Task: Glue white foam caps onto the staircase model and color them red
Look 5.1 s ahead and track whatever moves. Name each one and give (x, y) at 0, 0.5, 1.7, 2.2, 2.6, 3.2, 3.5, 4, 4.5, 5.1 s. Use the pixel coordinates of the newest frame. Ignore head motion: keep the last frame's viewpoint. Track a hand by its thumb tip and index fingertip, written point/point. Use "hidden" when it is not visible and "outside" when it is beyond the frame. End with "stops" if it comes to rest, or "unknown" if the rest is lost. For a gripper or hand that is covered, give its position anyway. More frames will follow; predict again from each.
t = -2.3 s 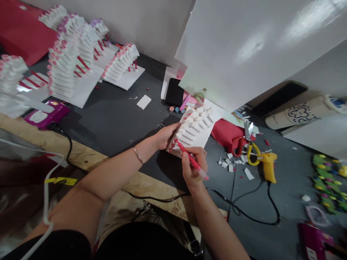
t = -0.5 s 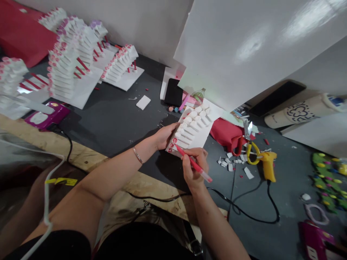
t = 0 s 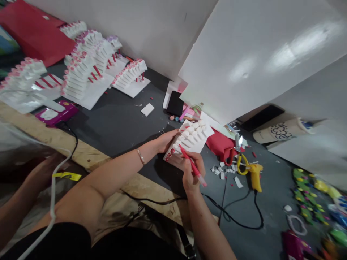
red marker pen: (192, 165) (192, 168) (195, 167) (194, 165) (193, 164) (194, 161) (199, 154) (202, 153) stops
white foam staircase model: (189, 141) (190, 143) (188, 142) (189, 141) (188, 143) (188, 140) (195, 132) (199, 132) stops
left hand: (182, 132)/(190, 134) (186, 135)/(192, 138) (184, 134)/(189, 135) (184, 133)/(191, 136) (187, 132)/(192, 137) (184, 132)/(189, 133) (191, 128)/(197, 126) (194, 125)/(197, 125) stops
right hand: (187, 160)/(185, 155) (186, 159)/(184, 158) (187, 159)/(184, 158) (188, 156)/(183, 157) (186, 156)/(182, 156) (188, 153)/(185, 152) (193, 146)/(191, 145) (197, 145)/(194, 144) (195, 146)/(192, 147) (199, 146)/(196, 146)

